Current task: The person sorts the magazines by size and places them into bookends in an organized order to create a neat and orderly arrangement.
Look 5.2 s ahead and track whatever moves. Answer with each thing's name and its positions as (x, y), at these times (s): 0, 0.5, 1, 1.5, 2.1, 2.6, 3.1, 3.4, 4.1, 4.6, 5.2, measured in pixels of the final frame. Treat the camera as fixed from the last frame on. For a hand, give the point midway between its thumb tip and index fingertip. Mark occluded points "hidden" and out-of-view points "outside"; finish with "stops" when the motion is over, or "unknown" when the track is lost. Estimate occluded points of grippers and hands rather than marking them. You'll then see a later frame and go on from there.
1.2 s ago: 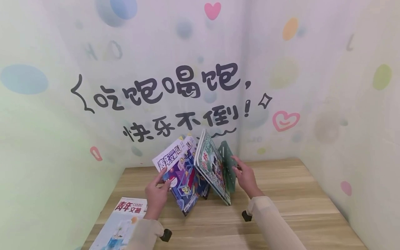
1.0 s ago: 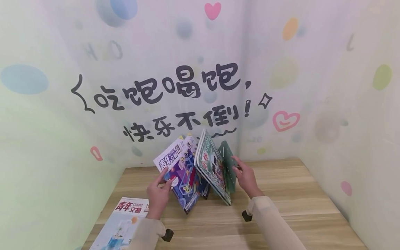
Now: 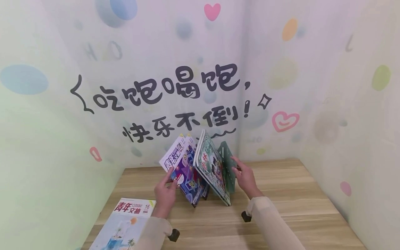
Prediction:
purple illustrated magazine: (184, 172) (186, 170) (189, 169) stops
left hand: (175, 174) (177, 174) (181, 173) (183, 171) (185, 172) (187, 171) (186, 172) (185, 172) (183, 175) (183, 179) (174, 183)

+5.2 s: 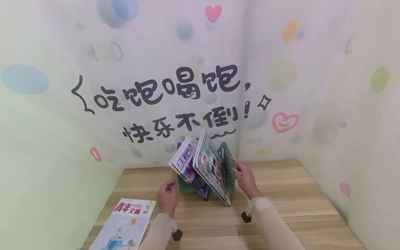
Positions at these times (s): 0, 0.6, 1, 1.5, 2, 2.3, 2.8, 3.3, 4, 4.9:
left hand: (174, 183) (169, 189) (161, 193) (154, 197) (150, 200) (147, 201) (143, 203) (141, 206) (143, 206) (135, 210)

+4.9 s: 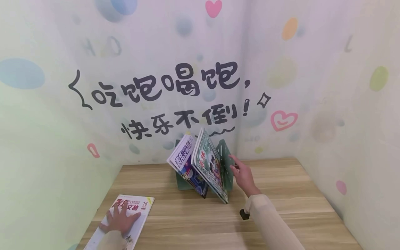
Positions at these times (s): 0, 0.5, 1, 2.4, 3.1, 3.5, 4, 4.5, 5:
white magazine with red title: (119, 226) (119, 226) (119, 226) (120, 225) (123, 225) (125, 225) (127, 224) (129, 224) (131, 223)
left hand: (133, 207) (129, 208) (128, 209) (126, 208) (125, 208) (125, 209) (121, 209) (119, 208) (119, 205)

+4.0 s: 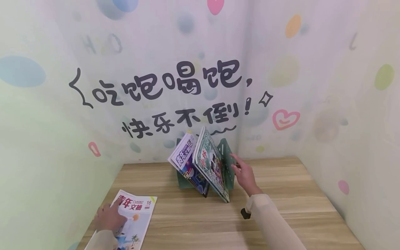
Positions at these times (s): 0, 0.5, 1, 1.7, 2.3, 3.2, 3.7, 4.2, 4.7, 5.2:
white magazine with red title: (128, 223) (130, 223) (132, 222) (139, 217) (143, 214) (147, 209) (147, 208) (146, 206) (147, 206) (151, 209)
left hand: (122, 208) (120, 207) (120, 204) (123, 199) (126, 195) (132, 191) (133, 189) (134, 188) (136, 189) (140, 191)

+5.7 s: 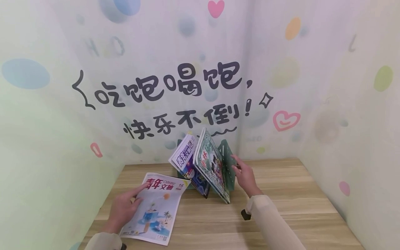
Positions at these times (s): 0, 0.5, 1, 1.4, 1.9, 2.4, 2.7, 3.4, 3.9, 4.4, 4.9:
white magazine with red title: (156, 208) (160, 203) (163, 199) (167, 195) (171, 191) (176, 189) (177, 187) (179, 180) (180, 174) (183, 170) (185, 167)
left hand: (145, 190) (148, 188) (149, 185) (151, 183) (154, 181) (158, 180) (159, 180) (159, 177) (163, 173) (168, 170) (171, 170)

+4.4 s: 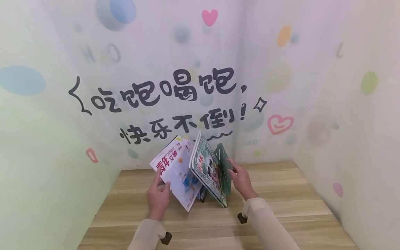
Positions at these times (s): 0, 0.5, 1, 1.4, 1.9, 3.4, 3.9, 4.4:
white magazine with red title: (179, 174) (182, 171) (179, 168) (178, 164) (184, 163) (189, 170) (190, 173) (190, 174)
left hand: (164, 174) (167, 174) (166, 171) (164, 167) (171, 165) (181, 170) (183, 172) (183, 173)

